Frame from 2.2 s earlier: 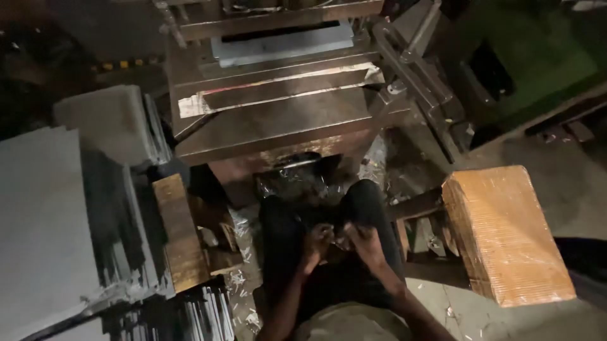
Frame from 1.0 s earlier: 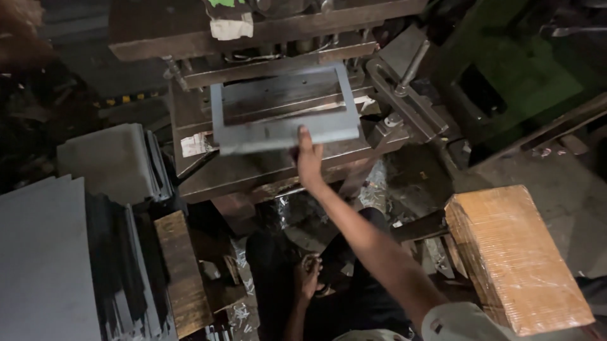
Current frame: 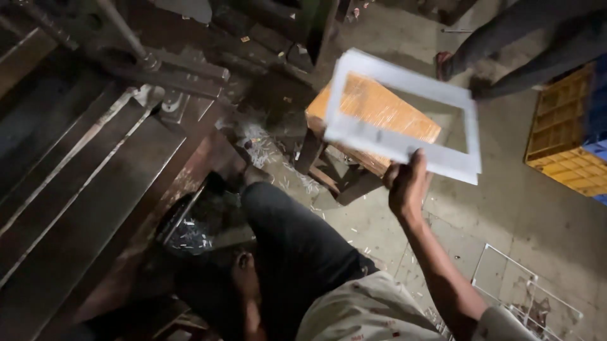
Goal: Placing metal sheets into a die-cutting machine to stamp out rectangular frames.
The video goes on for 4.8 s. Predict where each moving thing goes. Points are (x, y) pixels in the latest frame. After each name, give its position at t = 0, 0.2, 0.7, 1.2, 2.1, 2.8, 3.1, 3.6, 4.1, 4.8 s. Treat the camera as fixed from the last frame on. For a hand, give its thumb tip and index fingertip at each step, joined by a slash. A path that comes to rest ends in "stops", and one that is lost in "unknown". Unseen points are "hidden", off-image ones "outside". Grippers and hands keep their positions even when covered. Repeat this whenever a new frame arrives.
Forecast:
grey metal sheet: (403, 116) (414, 105) (399, 105) (381, 98) hidden hidden (394, 135) stops
grey metal sheet: outside outside outside outside outside outside outside (70, 204) (31, 162) (15, 161)
left hand: (248, 254)/(249, 252) (250, 258)/(249, 256) (248, 271)/(246, 269) (254, 269)/(251, 267) outside unknown
right hand: (420, 150)/(401, 158) (399, 138)/(379, 149) (342, 123)/(361, 107) (337, 127)/(344, 108) (249, 237)/(249, 227) (252, 239)/(254, 239) (254, 237)/(251, 232) (257, 246)/(249, 236) (254, 254)/(247, 249) (252, 259)/(250, 262)

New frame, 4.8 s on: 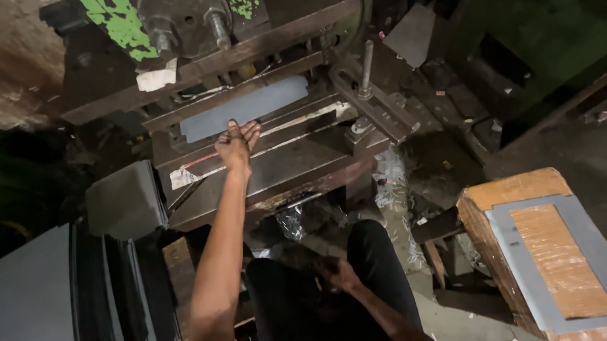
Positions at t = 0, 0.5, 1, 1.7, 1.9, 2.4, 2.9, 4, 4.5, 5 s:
grey metal sheet: (245, 109) (238, 105) (238, 105) (238, 105) (238, 105) (238, 105) (238, 105) (275, 143) (397, 211) (396, 235)
grey metal sheet: (34, 289) (34, 289) (34, 289) (34, 289) (34, 289) (30, 308) hidden (225, 288) (238, 183) (250, 114)
left hand: (231, 120)/(246, 125) (308, 219)/(313, 218) (321, 253)/(322, 249) (315, 251)/(315, 248) (207, 242)/(203, 233) (108, 271)/(67, 277) unknown
right hand: (317, 266)/(314, 267) (330, 267)/(325, 257) (324, 262)/(326, 253) (337, 244)/(344, 252) (338, 241)/(332, 238) (323, 240)/(330, 237) (274, 134)/(269, 154) (302, 170)/(299, 168) (438, 273)/(415, 270) (431, 275)/(417, 269)

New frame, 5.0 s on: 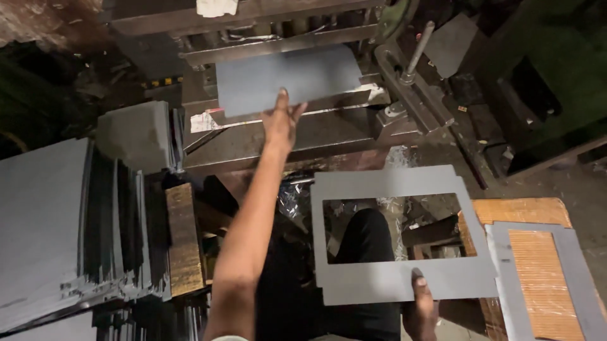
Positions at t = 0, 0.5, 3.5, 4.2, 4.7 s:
grey metal sheet: (400, 232) (381, 246) (555, 267) stops
grey metal sheet: (287, 81) (287, 72) (305, 63) stops
grey metal sheet: (40, 227) (40, 227) hidden (64, 222) hidden
left hand: (282, 91)/(282, 102) (262, 81)/(270, 91) (231, 212)/(225, 204) (143, 207)/(97, 199) unknown
right hand: (423, 278)/(410, 270) (403, 285)/(398, 281) (374, 234)/(385, 218) (328, 243)/(335, 238) (321, 92)/(306, 115)

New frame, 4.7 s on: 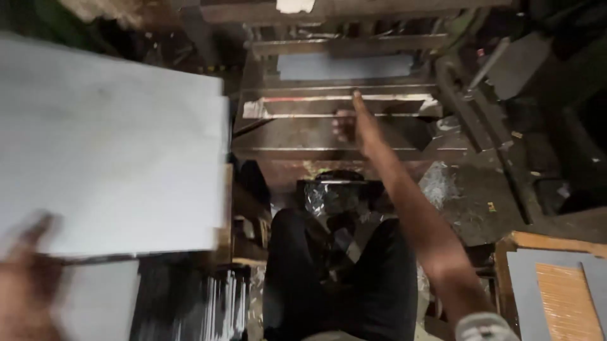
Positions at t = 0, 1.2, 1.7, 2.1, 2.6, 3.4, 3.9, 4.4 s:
grey metal sheet: (345, 66) (460, 222) (443, 247) (442, 249) (527, 276) outside outside outside
grey metal sheet: hidden (318, 131) (344, 76) (345, 66) (360, 65) stops
grey metal sheet: hidden (116, 179) (116, 179) (116, 179) hidden hidden (102, 184) (11, 141)
right hand: (358, 95)/(339, 115) (450, 278)/(423, 286) (440, 299)/(428, 292) (430, 299)/(421, 297) (483, 317)/(459, 307) (514, 296)/(554, 298) (453, 249)/(470, 234) (370, 158)/(368, 156)

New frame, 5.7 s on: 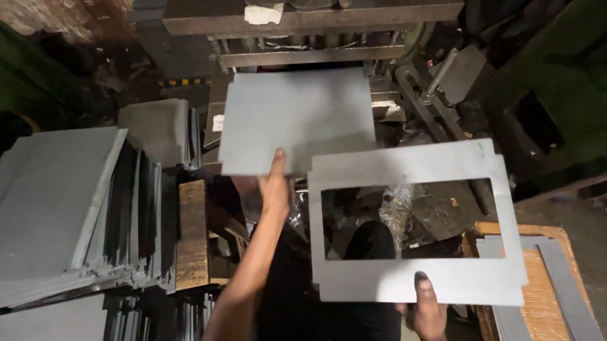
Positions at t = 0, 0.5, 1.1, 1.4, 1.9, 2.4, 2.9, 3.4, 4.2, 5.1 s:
grey metal sheet: (413, 221) (394, 244) (406, 246) (458, 255) (582, 293) (535, 277) stops
grey metal sheet: (297, 119) (306, 89) (312, 80) (311, 78) (311, 78) (311, 78) (311, 78) (311, 78) (316, 97) (387, 198)
grey metal sheet: (57, 204) (57, 204) (57, 204) (57, 204) (57, 204) (57, 204) (48, 209) (57, 209) (213, 241) (241, 194)
left hand: (281, 153)/(271, 148) (288, 101)/(286, 107) (300, 90)/(311, 105) (323, 166)/(330, 169) (272, 229)/(277, 228) (197, 218)/(197, 214) (117, 207)/(58, 201) (140, 197)/(82, 186) (170, 289)/(172, 282) (246, 231)/(245, 224)
right hand: (421, 279)/(404, 287) (407, 290)/(402, 283) (411, 297)/(407, 293) (450, 316)/(429, 309) (501, 300)/(473, 304) (473, 277)/(516, 280) (352, 208)/(357, 203) (307, 105)/(298, 123) (330, 121)/(317, 137) (393, 252)/(414, 243)

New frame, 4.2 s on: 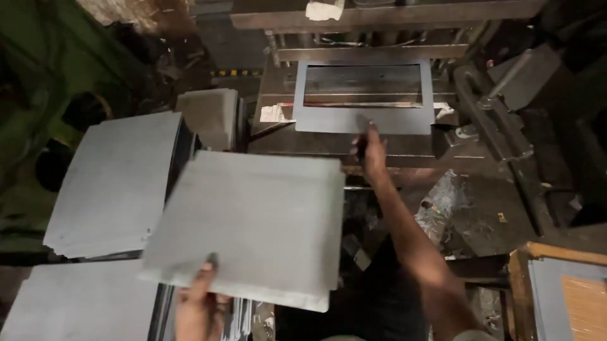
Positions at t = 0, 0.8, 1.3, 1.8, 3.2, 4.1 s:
grey metal sheet: (363, 95) (425, 206) hidden hidden outside hidden
grey metal sheet: (251, 227) (279, 186) (348, 96) (350, 71) (362, 68) (362, 68)
left hand: (211, 267)/(212, 260) (283, 221)/(281, 215) (333, 122)/(319, 129) (329, 79)/(329, 92) (337, 251)/(340, 250) (173, 154)/(119, 147)
right hand: (375, 120)/(360, 135) (429, 262)/(454, 256) unknown

